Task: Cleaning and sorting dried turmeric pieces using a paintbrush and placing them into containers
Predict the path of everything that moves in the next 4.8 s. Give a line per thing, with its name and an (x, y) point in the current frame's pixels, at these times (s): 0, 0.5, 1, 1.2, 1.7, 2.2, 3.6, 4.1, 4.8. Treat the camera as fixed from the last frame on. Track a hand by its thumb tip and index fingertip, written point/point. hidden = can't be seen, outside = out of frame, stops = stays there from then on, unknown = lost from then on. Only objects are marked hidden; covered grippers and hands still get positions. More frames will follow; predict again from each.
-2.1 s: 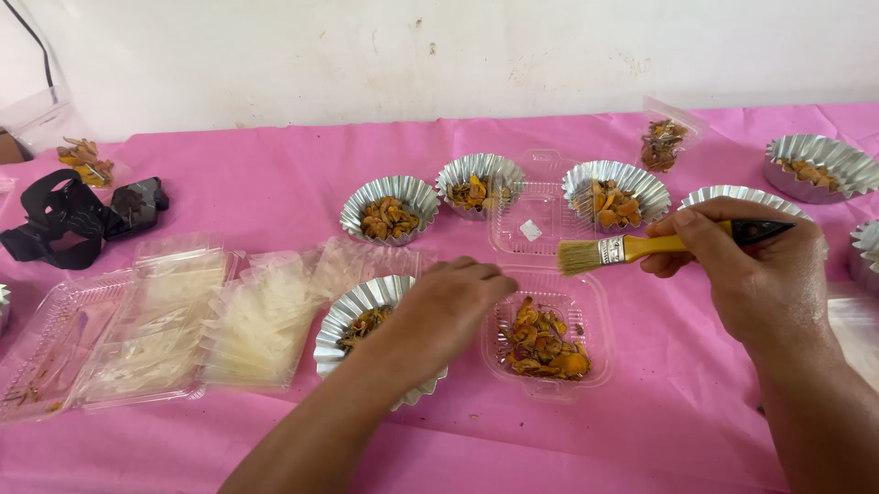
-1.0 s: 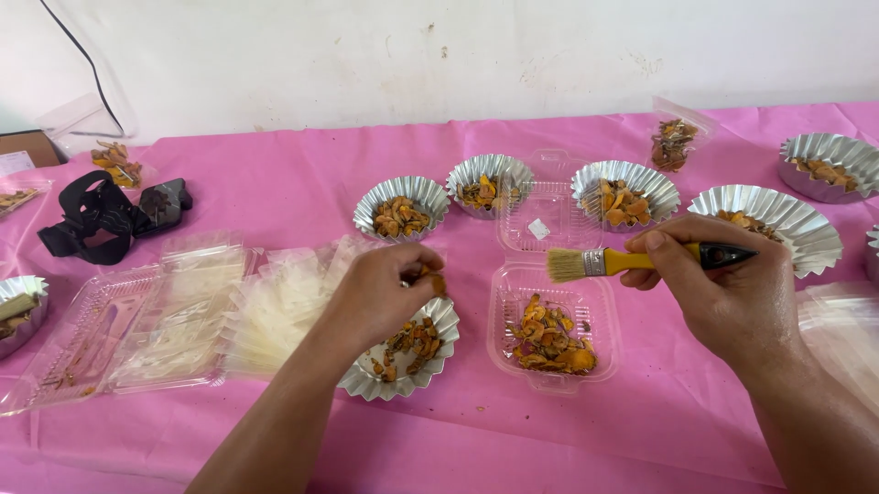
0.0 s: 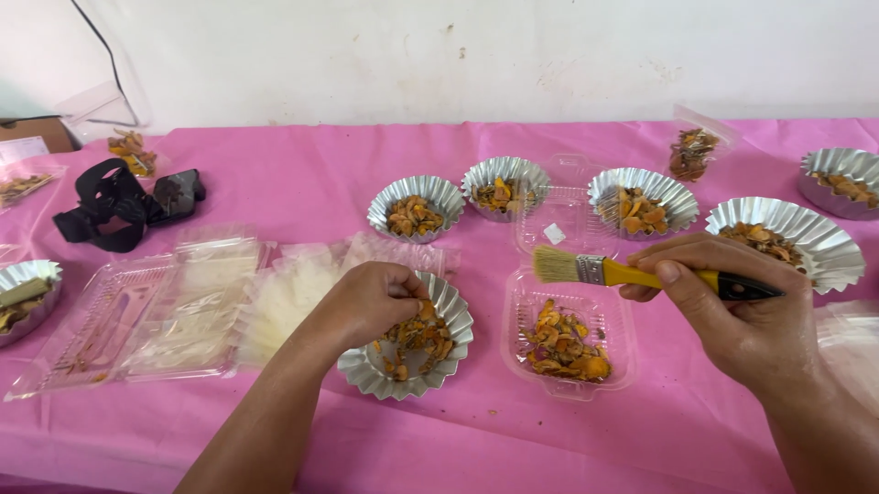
yellow-handled paintbrush: (654, 277) (650, 280) (645, 294) (641, 262) (625, 296) (690, 237) (678, 257) (663, 267) (632, 292)
dried turmeric piece: (426, 310) (428, 297) (543, 248) (532, 249) (533, 231) (543, 242) hidden hidden hidden
left hand: (416, 306)/(428, 305) (421, 290)/(430, 290) (535, 244)/(539, 247) (531, 241)/(534, 239) (525, 232)/(526, 223) (538, 239)/(541, 229) (383, 337)/(388, 330) (376, 326)/(392, 319) (527, 278)/(533, 272)
right hand: (659, 265)/(640, 265) (656, 266)/(637, 269) (641, 278)/(626, 277) (651, 270)/(630, 256) (632, 277)/(609, 275) (714, 232)/(691, 231) (682, 227)/(657, 236) (665, 239)/(648, 244) (652, 291)/(625, 288)

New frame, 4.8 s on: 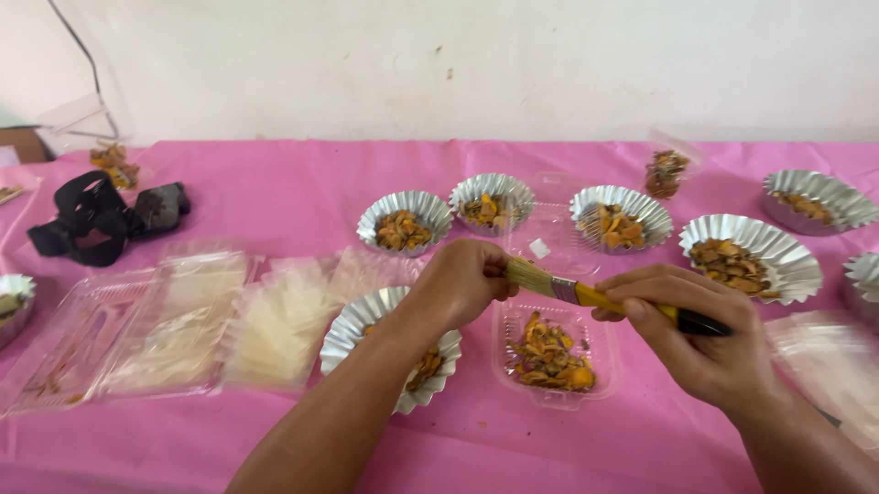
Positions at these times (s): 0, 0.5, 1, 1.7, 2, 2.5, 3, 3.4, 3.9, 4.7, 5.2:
yellow-handled paintbrush: (614, 302) (634, 268) (627, 280) (637, 255) (657, 245) (653, 239) (644, 241) (630, 242) (631, 245) (596, 274) (618, 248)
fluted metal tin of turmeric: (390, 349) (390, 349) (390, 349) (390, 349) (390, 349) (390, 349) (397, 350) (424, 301) stops
dried turmeric piece: (505, 270) (516, 266) (509, 266) (516, 271) (533, 278) hidden hidden hidden hidden hidden hidden
left hand: (514, 290)/(520, 284) (521, 287)/(523, 269) (518, 278)/(522, 265) (511, 281)/(525, 271) (518, 292)/(533, 276) (463, 316)/(445, 319) (413, 302)/(419, 300) (423, 278)/(432, 287) (419, 269)/(443, 268) (499, 258)/(502, 230) (500, 255)/(500, 227)
right hand: (632, 301)/(607, 299) (632, 275)/(618, 273) (649, 269)/(624, 267) (640, 235)/(616, 245) (671, 216)/(647, 226) (669, 215)/(646, 231) (647, 213)/(628, 226) (625, 218)/(611, 226) (629, 228)/(617, 231) (601, 274)/(587, 266) (631, 249)/(615, 243)

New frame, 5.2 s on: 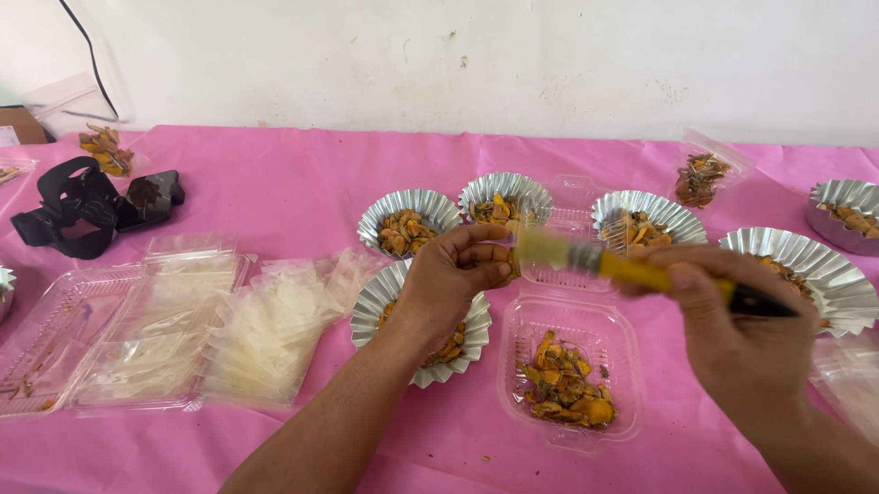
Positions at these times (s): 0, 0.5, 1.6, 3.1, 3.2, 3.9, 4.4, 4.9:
yellow-handled paintbrush: (652, 276) (642, 288) (682, 270) (660, 278) (647, 291) (648, 278) (680, 257) (671, 259)
dried turmeric piece: hidden hidden hidden (518, 292) (516, 298) (514, 270) hidden hidden
left hand: (510, 270)/(512, 237) (515, 281)/(512, 239) (424, 290)/(422, 295) (509, 294)/(499, 301) (509, 294)/(495, 299) (506, 276)/(511, 276) (462, 306)/(483, 304) (407, 296)/(418, 305)
right hand: (668, 278)/(649, 269) (664, 278)/(645, 271) (679, 243)/(662, 254) (675, 255)/(650, 264) (664, 262)/(641, 273) (668, 253)/(646, 262) (702, 223)/(671, 243) (698, 230)/(666, 246)

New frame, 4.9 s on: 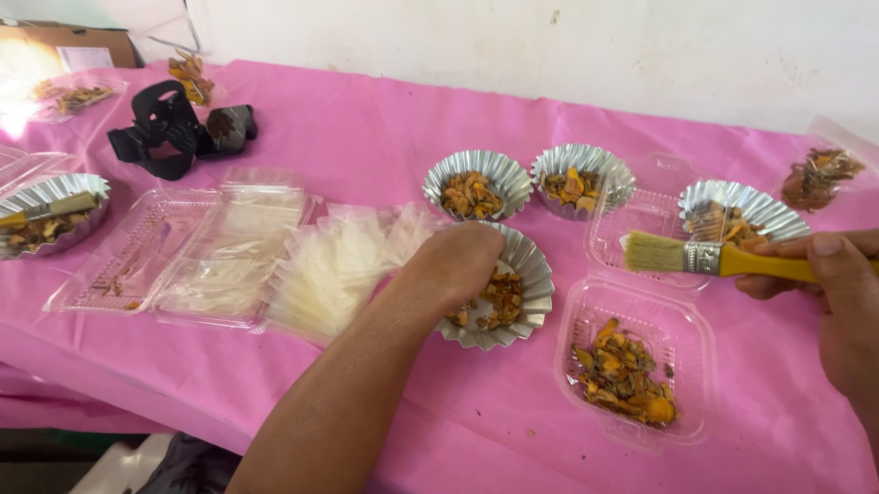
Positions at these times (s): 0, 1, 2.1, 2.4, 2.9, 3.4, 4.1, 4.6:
yellow-handled paintbrush: (776, 265) (708, 294) (704, 275) (669, 277) (696, 340) (716, 297) (795, 263) (771, 282)
dried turmeric piece: hidden (560, 235) (661, 287) (636, 304) (579, 237) (579, 238) hidden hidden
left hand: (464, 262)/(475, 273) (557, 236)/(559, 210) (647, 299)/(664, 243) (630, 295)/(637, 284) (568, 236)/(573, 216) (575, 237)/(578, 213) (573, 288)/(595, 292) (453, 259)/(464, 274)
right hand: (821, 237)/(770, 250) (688, 321)/(689, 297) (679, 319)/(675, 292) (665, 330)/(651, 302) (693, 360)/(664, 327) (728, 325)/(696, 281) (833, 288)/(804, 251) (776, 292)/(754, 267)

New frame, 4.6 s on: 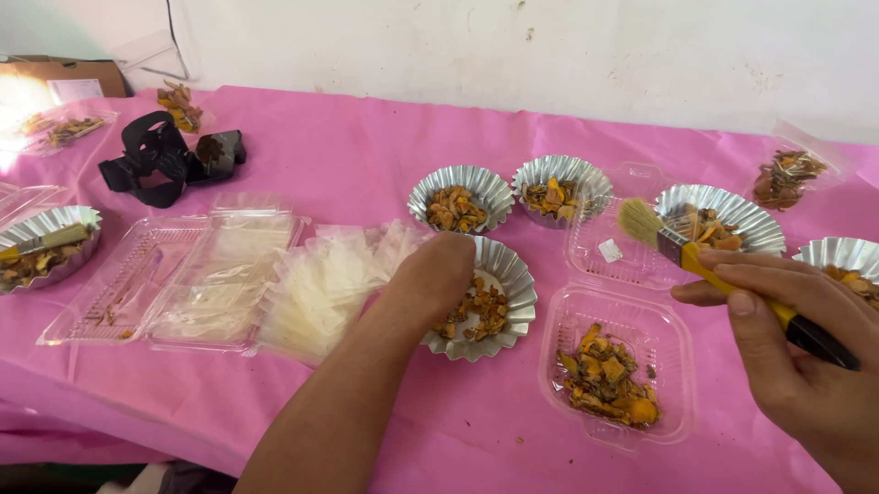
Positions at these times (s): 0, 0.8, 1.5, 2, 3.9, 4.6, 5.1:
yellow-handled paintbrush: (731, 281) (725, 274) (691, 300) (753, 268) outside (789, 336) (697, 328)
dried turmeric piece: hidden hidden hidden hidden hidden (512, 256) (578, 267)
left hand: (441, 270)/(453, 285) (557, 257)/(558, 241) (558, 252)/(560, 231) (566, 255)/(573, 228) (450, 274)/(456, 284) (512, 257)/(520, 255) (577, 271)/(584, 268)
right hand: (736, 290)/(715, 268) (741, 298)/(709, 270) (731, 288)/(689, 276) (768, 265)/(736, 252) (790, 450)/(806, 423) (819, 365)/(781, 317) (706, 329)/(678, 309)

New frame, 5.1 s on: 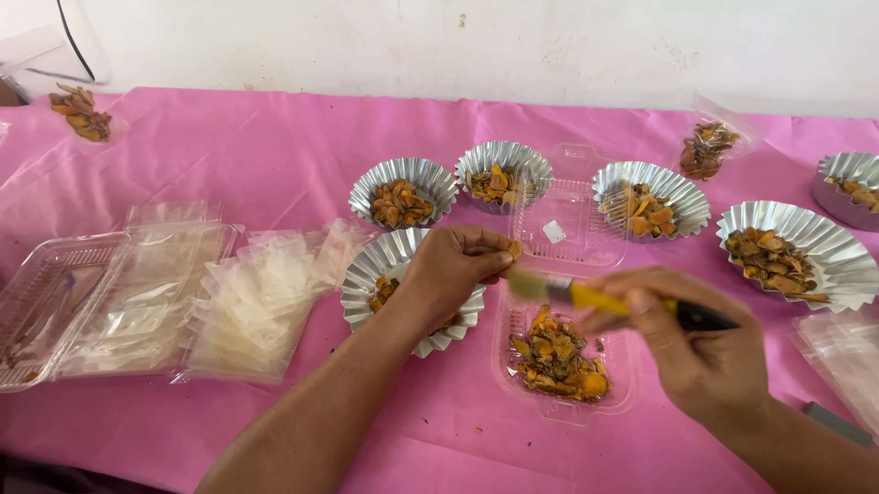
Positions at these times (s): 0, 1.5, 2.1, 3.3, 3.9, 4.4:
yellow-handled paintbrush: (621, 302) (685, 256) (680, 264) (677, 268) (673, 274) (665, 292)
left hand: (512, 256)/(520, 252) (431, 289)/(436, 301) (422, 298)/(431, 304) (416, 277)/(440, 284) (464, 268)/(468, 266) (525, 281)/(525, 221)
right hand: (629, 302)/(603, 286) (732, 236)/(699, 243) (711, 246)/(689, 247) (702, 248)/(674, 252) (700, 257)/(669, 254) (695, 277)/(667, 268)

